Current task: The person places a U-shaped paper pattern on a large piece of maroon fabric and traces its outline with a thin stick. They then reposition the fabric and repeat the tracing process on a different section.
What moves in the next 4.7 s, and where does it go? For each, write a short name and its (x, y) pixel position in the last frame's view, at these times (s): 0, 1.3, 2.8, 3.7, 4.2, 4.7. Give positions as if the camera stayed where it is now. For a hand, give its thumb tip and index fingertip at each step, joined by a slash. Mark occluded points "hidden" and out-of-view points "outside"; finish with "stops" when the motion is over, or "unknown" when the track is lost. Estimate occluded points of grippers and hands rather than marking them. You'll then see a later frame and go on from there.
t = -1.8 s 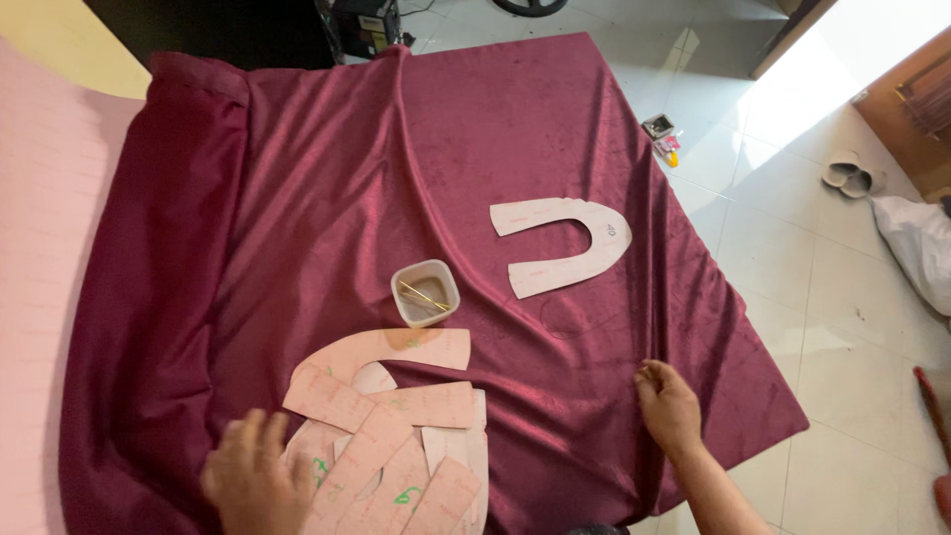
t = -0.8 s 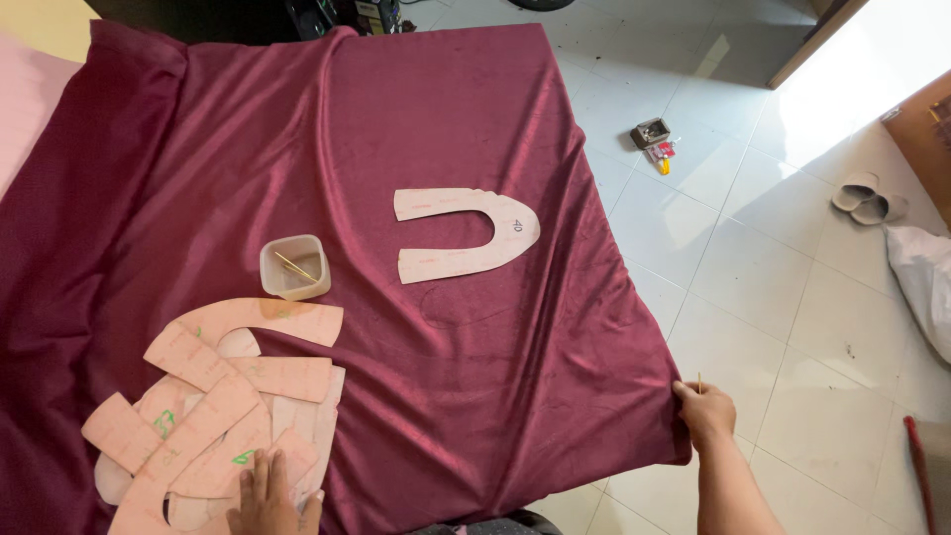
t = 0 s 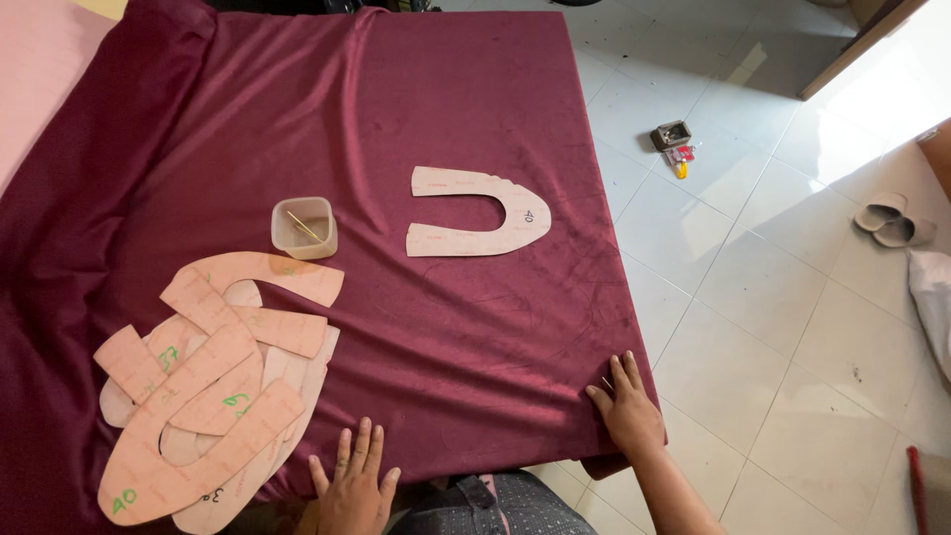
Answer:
maroon velvet fabric: (369, 230) (388, 239) (381, 156) (352, 165) (356, 191) (362, 214)
thin tracing stick: (606, 383) (789, 418) hidden outside outside hidden
left hand: (399, 468)/(379, 420) (596, 382)/(557, 360) (582, 243)/(548, 252) (548, 131)/(502, 147) (493, 89)/(472, 97) (522, 138)/(492, 139)
right hand: (591, 386)/(617, 353) (769, 416)/(764, 398) (576, 36)/(582, 53) outside/(467, 6) outside (432, 30)/(429, 38)

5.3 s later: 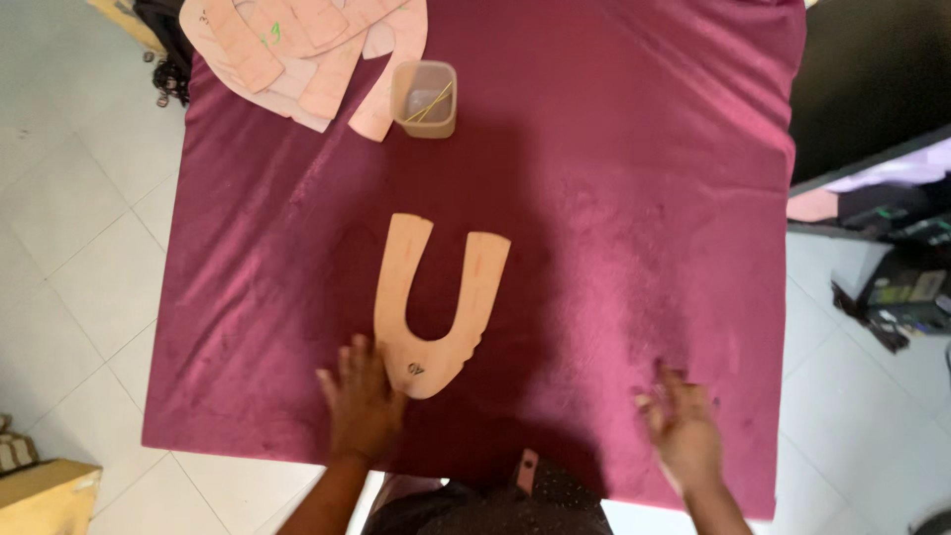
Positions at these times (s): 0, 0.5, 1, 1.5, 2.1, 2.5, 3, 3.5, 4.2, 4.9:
maroon velvet fabric: (490, 156) (490, 156) (471, 169) (454, 173) (427, 203) (427, 203) (427, 203) (427, 203) (446, 212) (446, 195)
pale U-shaped paper pattern with black 40: (421, 357) (421, 357) (421, 357) (421, 357) (465, 372) (516, 395) (662, 422) (507, 392) stops
thin tracing stick: hidden (602, 427) (551, 394) (550, 393) (563, 376) (571, 363) (755, 455) (770, 451) (787, 445) (737, 351)
left hand: (409, 379)/(380, 334) (263, 375)/(244, 335) (239, 230)/(230, 197) (257, 226)/(248, 186) (355, 343)/(355, 300) (356, 345)/(357, 300) (363, 349)/(363, 304) (368, 344)/(366, 303) (379, 341)/(363, 301) (376, 342)/(361, 302)
right hand: (638, 398)/(663, 365) (566, 434)/(609, 402) (508, 409)/(561, 370) (511, 410)/(562, 372) (482, 338)/(544, 334) (533, 357)/(582, 368) (717, 407)/(735, 426) (702, 385)/(736, 391) (767, 422)/(791, 433) (769, 506)/(772, 521)

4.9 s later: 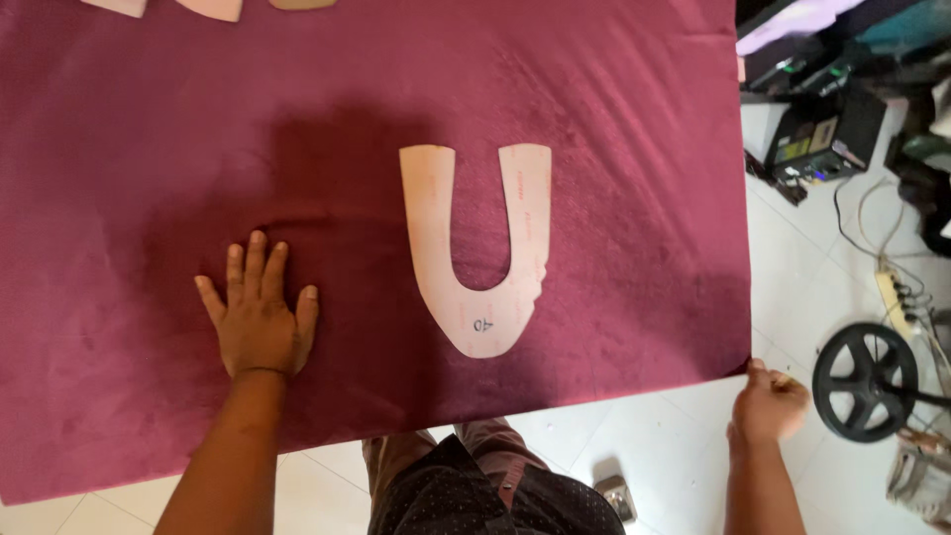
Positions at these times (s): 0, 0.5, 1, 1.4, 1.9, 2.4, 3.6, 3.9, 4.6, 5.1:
maroon velvet fabric: (357, 82) (341, 81) (349, 81) (360, 79) (360, 79) (344, 83) (351, 92) (340, 91) (331, 79) (338, 67)
thin tracing stick: (717, 207) (677, 150) (575, 130) (487, 112) (400, 172) (407, 170) (403, 170) (403, 170) (411, 167) outside
left hand: (312, 287)/(279, 243) (314, 284)/(280, 240) (313, 282)/(278, 238) (310, 285)/(275, 239) (305, 282)/(268, 232) (249, 310)/(211, 269) outside/(9, 454) outside (303, 120)/(283, 66) (314, 121)/(278, 59)
right hand: (757, 354)/(759, 367) (653, 155)/(670, 133) (621, 65)/(642, 37) (488, 110)/(486, 99) (392, 167)/(390, 140) (396, 165)/(398, 143) (389, 166)/(394, 141) (388, 165)/(396, 140) (390, 160)/(409, 146) (424, 13)/outside

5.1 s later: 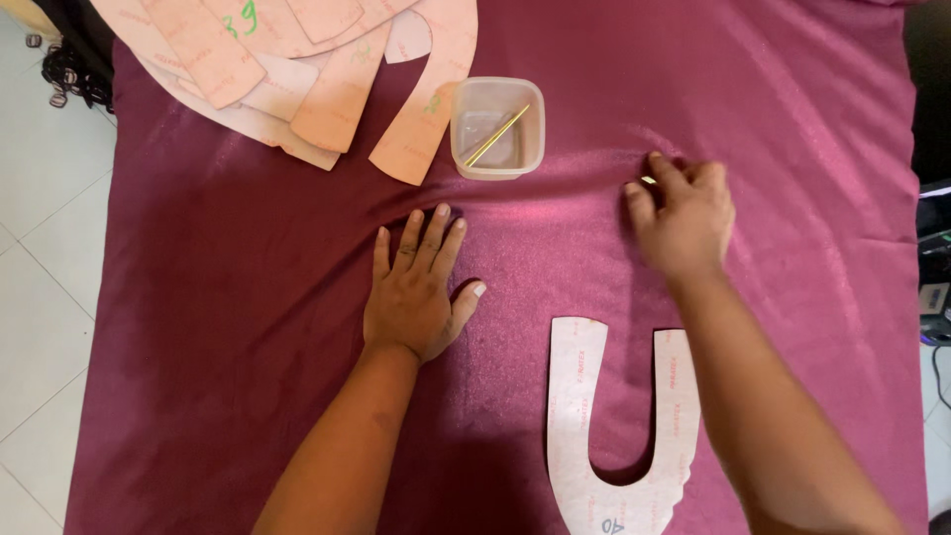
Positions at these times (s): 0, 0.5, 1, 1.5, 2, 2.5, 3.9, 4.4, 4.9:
pale U-shaped paper pattern with black 40: (617, 508) (617, 508) (617, 508) (618, 514) (693, 488) (542, 516) (539, 515) stops
thin tracing stick: (649, 181) (627, 216) (682, 452) (685, 451) (906, 505) (640, 445) (630, 435) stops
left hand: (483, 287)/(460, 222) (480, 286)/(464, 225) (482, 307)/(466, 247) (478, 497)/(467, 439) (481, 493)/(469, 435) (473, 487)/(453, 430) (469, 488)/(463, 434) stops
right hand: (618, 195)/(633, 160) (606, 231)/(633, 190) (640, 452)/(715, 429) (650, 456)/(709, 437) (832, 459)/(832, 463) (611, 442)/(620, 429) (601, 438)/(618, 423) (599, 435)/(614, 420) (596, 433)/(618, 412)

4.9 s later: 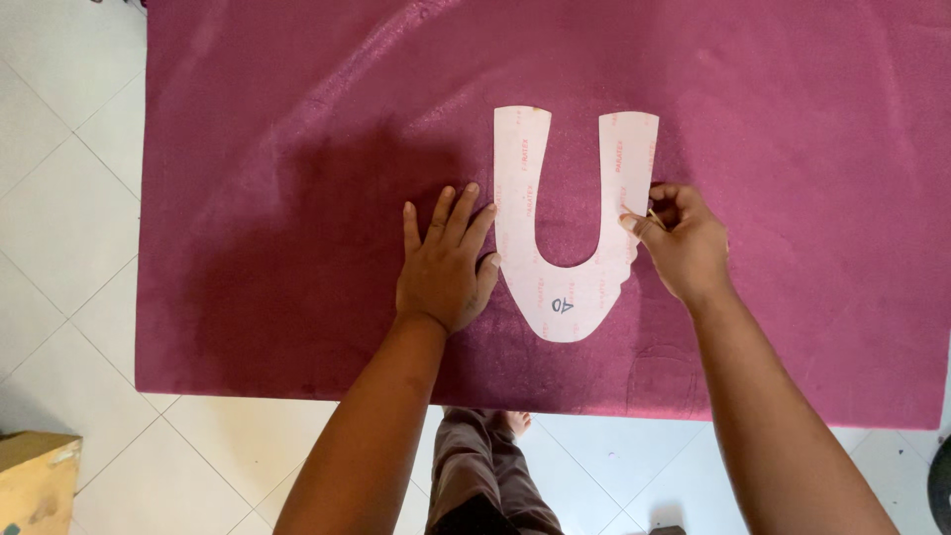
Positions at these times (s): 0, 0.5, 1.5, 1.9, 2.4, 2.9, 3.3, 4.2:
thin tracing stick: (654, 218) (651, 216) (647, 219) (640, 219) (639, 213) (632, 211) (631, 207) (646, 236)
left hand: (498, 258)/(491, 205) (497, 258)/(490, 205) (507, 264)/(490, 204) (508, 265)/(497, 208) (506, 250)/(486, 196) (497, 259)/(497, 225) (500, 265)/(489, 212) (500, 250)/(491, 198)
right hand: (627, 217)/(650, 201) (628, 218)/(648, 200) (624, 224)/(643, 202) (622, 220)/(644, 197) (620, 214)/(643, 186) (618, 216)/(644, 189) (613, 206)/(641, 178) (606, 259)/(621, 197)

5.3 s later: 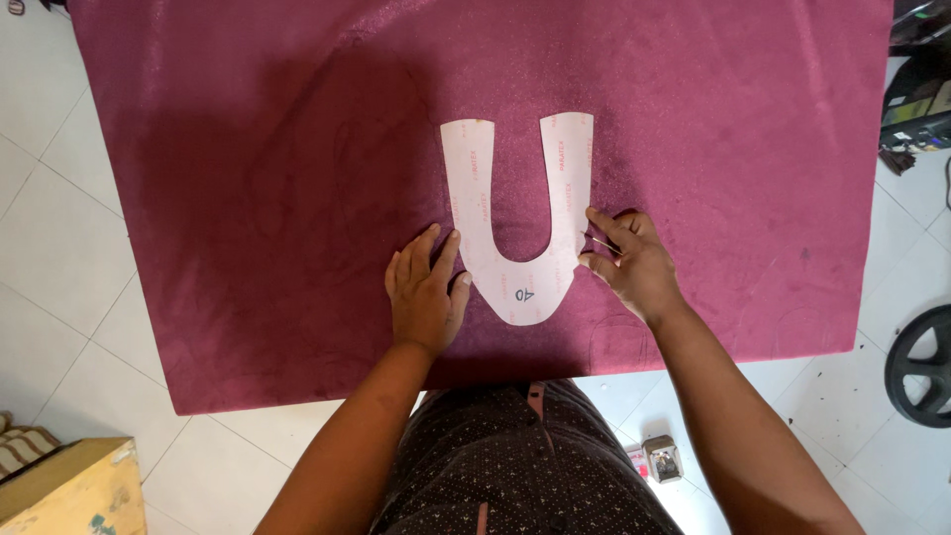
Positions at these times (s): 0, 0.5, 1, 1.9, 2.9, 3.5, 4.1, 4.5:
pale U-shaped paper pattern with black 40: (523, 284) (527, 282) (543, 271) (542, 269) (535, 270) (523, 278) stops
thin tracing stick: (600, 242) (605, 244) (619, 233) (602, 148) (600, 150) (604, 250) (596, 242) (594, 242)
left hand: (475, 267)/(461, 219) (478, 267)/(464, 220) (506, 254)/(484, 203) (511, 248)/(488, 194) (506, 253)/(483, 197) (477, 265)/(462, 218) stops
right hand: (564, 258)/(578, 197) (576, 253)/(583, 201) (594, 223)/(596, 180) (579, 158)/(593, 95) (578, 165)/(592, 103) (566, 253)/(585, 201) (564, 256)/(575, 205) (564, 255)/(573, 203)

